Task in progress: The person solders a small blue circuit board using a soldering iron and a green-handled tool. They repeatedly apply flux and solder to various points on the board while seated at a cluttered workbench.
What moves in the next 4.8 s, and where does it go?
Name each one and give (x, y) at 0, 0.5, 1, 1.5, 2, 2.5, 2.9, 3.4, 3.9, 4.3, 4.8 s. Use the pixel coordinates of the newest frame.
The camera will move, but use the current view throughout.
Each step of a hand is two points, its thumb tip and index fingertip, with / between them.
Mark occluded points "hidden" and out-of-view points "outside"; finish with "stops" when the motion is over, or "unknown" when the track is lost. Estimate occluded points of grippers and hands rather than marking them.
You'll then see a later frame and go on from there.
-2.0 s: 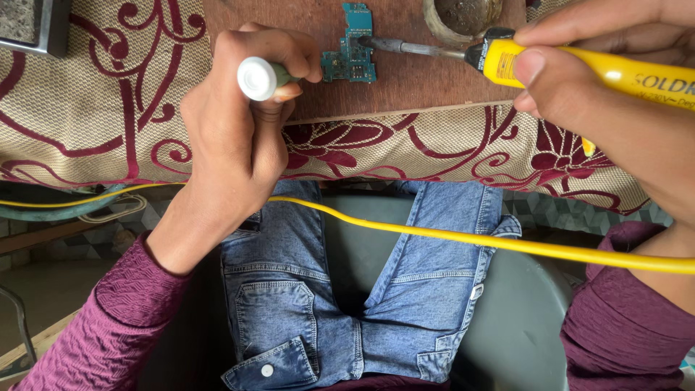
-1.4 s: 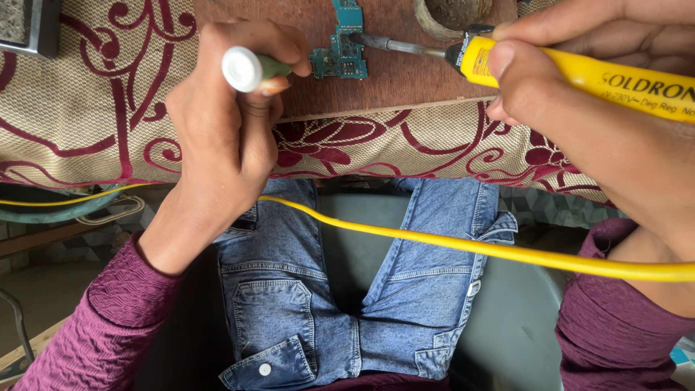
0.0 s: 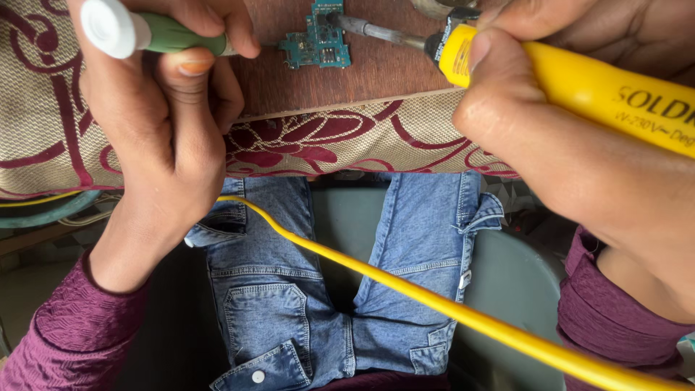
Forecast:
yellow soldering iron: (570, 81) (575, 61) (610, 85) (588, 84) (601, 63) (599, 64) (601, 54) (593, 71) (595, 74) (603, 60) (611, 39)
green screwdriver with white cap: (176, 36) (176, 37) (200, 59) (213, 66) (214, 66) (209, 68) (207, 68) stops
left hand: (187, 39)/(190, 33) (192, 23)/(191, 32) (203, 59)/(213, 47) (211, 68)/(225, 54) (210, 67)/(225, 54) (209, 65)/(222, 56) (213, 66)/(222, 58) (210, 64)/(218, 55) (207, 61)/(218, 56) stops
right hand: (478, 65)/(506, 51) (442, 104)/(447, 83) (484, 49)/(521, 61) (490, 64)/(537, 85) (495, 54)/(530, 69) (491, 59)/(524, 63) (491, 53)/(523, 64) (485, 64)/(516, 68) (484, 67)/(520, 66) (491, 58)/(523, 62) (498, 41)/(530, 50)

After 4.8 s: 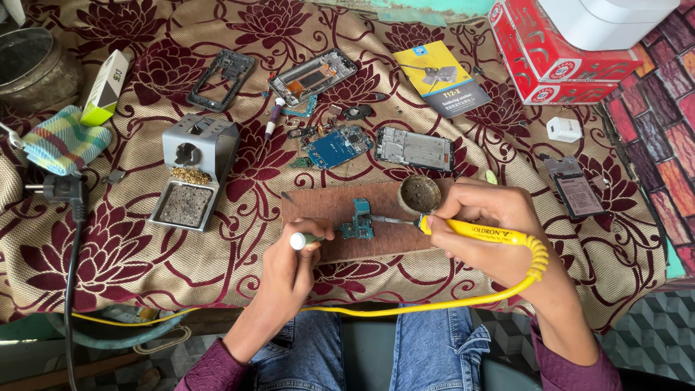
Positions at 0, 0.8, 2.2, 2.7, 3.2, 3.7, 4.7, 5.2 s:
yellow soldering iron: (471, 230) (472, 230) (472, 230) (474, 230) (478, 230) (517, 220) (502, 204) (503, 200)
right hand: (432, 230)/(444, 234) (431, 231)/(446, 232) (432, 229)/(445, 232) (433, 230)/(444, 231) (442, 236)/(439, 227) (479, 215)/(475, 209) (470, 196)/(472, 199) (472, 191)/(475, 196)

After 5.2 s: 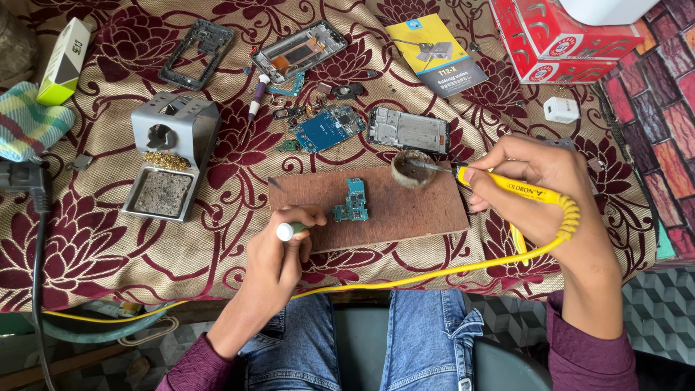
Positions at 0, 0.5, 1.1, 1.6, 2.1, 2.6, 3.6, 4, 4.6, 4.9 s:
yellow soldering iron: (506, 185) (502, 187) (511, 205) (556, 218) (488, 229) (469, 233) (464, 239) (466, 237) (457, 250) (464, 240)
green screwdriver with white cap: (298, 227) (297, 227) (298, 228) (299, 228) (296, 226) (297, 225) (297, 224) (271, 381) (274, 306) (276, 279)
left hand: (299, 226)/(307, 223) (299, 227)/(306, 223) (299, 226)/(309, 224) (301, 226)/(309, 224) (301, 223)/(306, 222) (302, 224)/(307, 222) (301, 223)/(308, 222) (295, 319)/(302, 306) (293, 368)/(296, 354) (297, 346)/(298, 330)
right hand: (473, 175)/(475, 180) (470, 176)/(472, 179) (473, 198)/(477, 194) (513, 204)/(516, 197) (439, 221)/(446, 226) (425, 225)/(434, 228) (421, 234)/(431, 232) (419, 232)/(431, 230) (415, 242)/(430, 238) (419, 236)/(427, 233)

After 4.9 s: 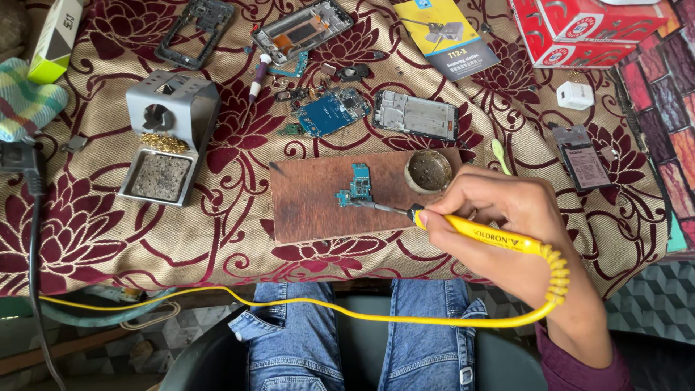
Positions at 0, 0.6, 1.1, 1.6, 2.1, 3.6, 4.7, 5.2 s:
yellow soldering iron: (476, 230) (478, 226) (478, 223) (478, 225) (480, 226) (480, 226) (484, 225) (574, 193)
green screwdriver with white cap: (278, 267) (280, 223) (280, 210) (310, 176) (319, 138) (317, 142) stops
left hand: (301, 338)/(302, 322) (300, 219)/(290, 202) (294, 211)/(285, 204) (317, 183)/(314, 171) (321, 140)/(325, 132) (323, 145)/(321, 136) stops
right hand: (428, 225)/(436, 222) (429, 220)/(442, 222) (433, 220)/(443, 220) (431, 218)/(442, 219) (432, 223)/(445, 222) (429, 223)/(446, 224) (434, 213)/(444, 212) (510, 171)/(519, 166)

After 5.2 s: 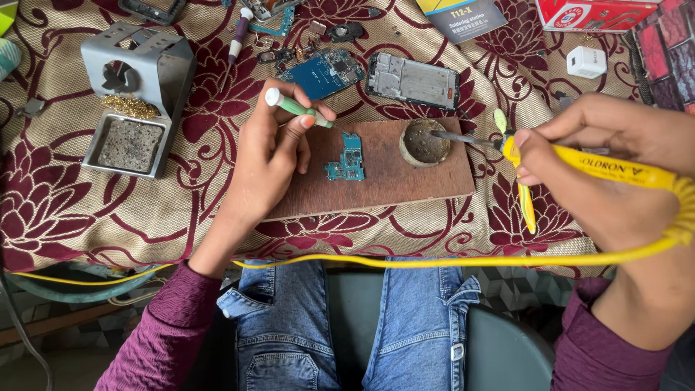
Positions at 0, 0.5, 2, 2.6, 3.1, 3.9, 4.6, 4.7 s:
yellow soldering iron: (586, 164) (550, 154) (538, 151) (530, 149) (553, 184) (492, 182) (480, 191) (472, 199)
right hand: (516, 140)/(526, 134) (500, 128)/(506, 132) (484, 128)/(494, 130) (483, 129)/(496, 133) (493, 157)/(499, 162) (438, 166)/(444, 170) (425, 182)/(432, 182) (423, 186)/(435, 188)

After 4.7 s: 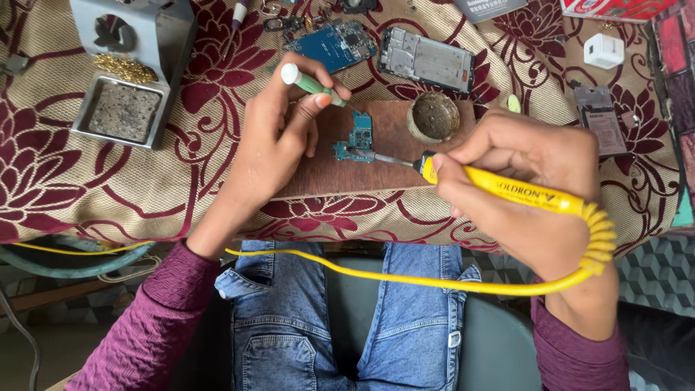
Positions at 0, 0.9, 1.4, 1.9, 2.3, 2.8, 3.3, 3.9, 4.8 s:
yellow soldering iron: (494, 184) (488, 196) (493, 181) (498, 177) (485, 200) (492, 191) stops
green screwdriver with white cap: (316, 88) (316, 88) (315, 86) (314, 86) (314, 86) (314, 85) (306, 80) (301, 79) (319, 86)
left hand: (320, 90)/(322, 82) (322, 92)/(326, 85) (322, 92)/(326, 83) (320, 90)/(324, 83) (321, 91)/(325, 84) (324, 89)/(325, 82) (314, 77)/(320, 85) (309, 78)/(317, 85) (331, 93)/(333, 98)
right hand: (442, 168)/(455, 171) (422, 179)/(454, 179) (428, 166)/(457, 164) (432, 161)/(459, 165) (419, 173)/(452, 181) (423, 168)/(455, 175) stops

